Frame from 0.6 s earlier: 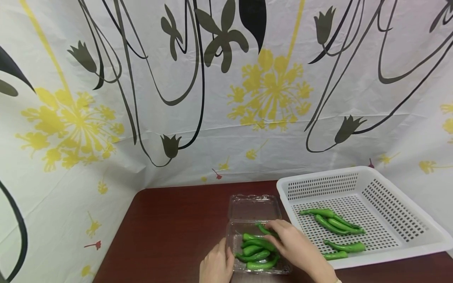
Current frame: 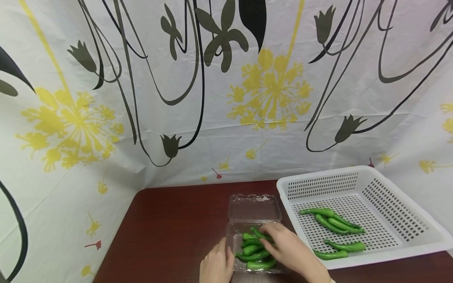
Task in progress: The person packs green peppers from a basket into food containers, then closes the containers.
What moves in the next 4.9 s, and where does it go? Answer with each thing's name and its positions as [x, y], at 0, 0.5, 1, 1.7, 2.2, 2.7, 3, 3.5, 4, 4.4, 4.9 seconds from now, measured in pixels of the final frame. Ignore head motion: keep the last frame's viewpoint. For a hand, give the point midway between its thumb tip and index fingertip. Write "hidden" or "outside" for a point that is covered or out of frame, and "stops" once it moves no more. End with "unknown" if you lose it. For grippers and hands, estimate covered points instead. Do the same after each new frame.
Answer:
green pepper: [265, 237] [261, 241] [258, 246] [254, 249] [252, 252] [251, 252] [251, 253] [252, 253] [257, 253] stops
right hand: [263, 237] [261, 241] [260, 246] [259, 252] [256, 254] [256, 254] [255, 255] [258, 250] [263, 240] [270, 235] [275, 231]

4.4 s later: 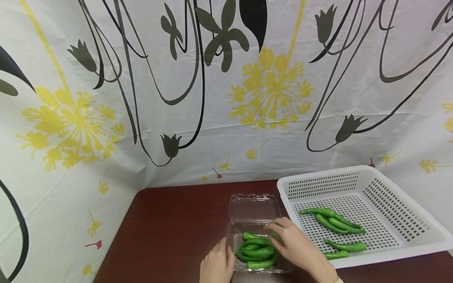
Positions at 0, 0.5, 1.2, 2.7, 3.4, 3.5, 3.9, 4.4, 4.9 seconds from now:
right hand: [270, 234] [275, 231] [280, 226] [293, 220] [298, 220] [299, 220] [302, 220] [307, 221] [311, 224]

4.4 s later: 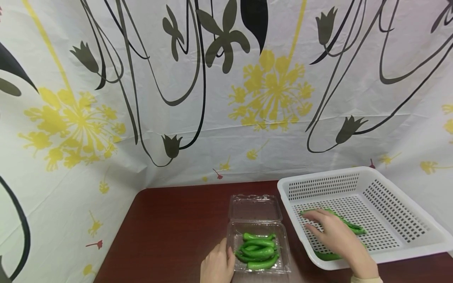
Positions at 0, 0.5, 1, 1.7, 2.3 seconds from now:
right hand: [307, 222] [311, 225] [313, 229] [315, 233] [317, 240]

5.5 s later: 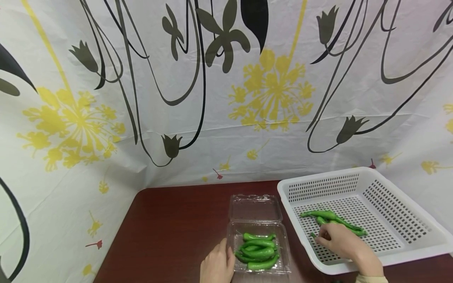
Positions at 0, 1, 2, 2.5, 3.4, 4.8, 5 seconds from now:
green pepper: [322, 240] [320, 232] [319, 230] [317, 229] [312, 228] [300, 228] [299, 228]
right hand: [320, 239] [319, 232] [318, 230] [314, 229] [309, 227] [299, 229] [298, 229]

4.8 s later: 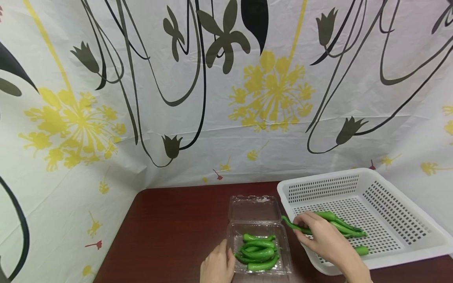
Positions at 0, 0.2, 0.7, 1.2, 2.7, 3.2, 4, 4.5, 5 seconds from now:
green pepper: [300, 229] [299, 228] [293, 229] [288, 231] [276, 234] [268, 237] [262, 243] [258, 245] [255, 246]
right hand: [299, 229] [297, 229] [292, 231] [287, 232] [275, 235] [270, 238] [263, 243] [260, 246] [260, 248]

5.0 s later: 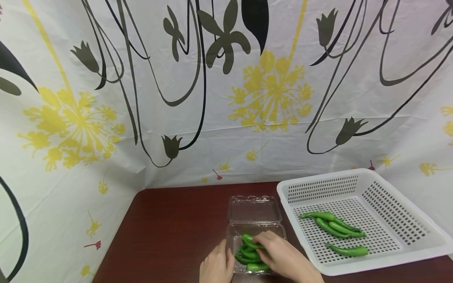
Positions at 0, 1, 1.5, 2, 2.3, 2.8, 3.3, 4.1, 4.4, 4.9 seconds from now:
green pepper: [255, 246] [253, 249] [250, 250] stops

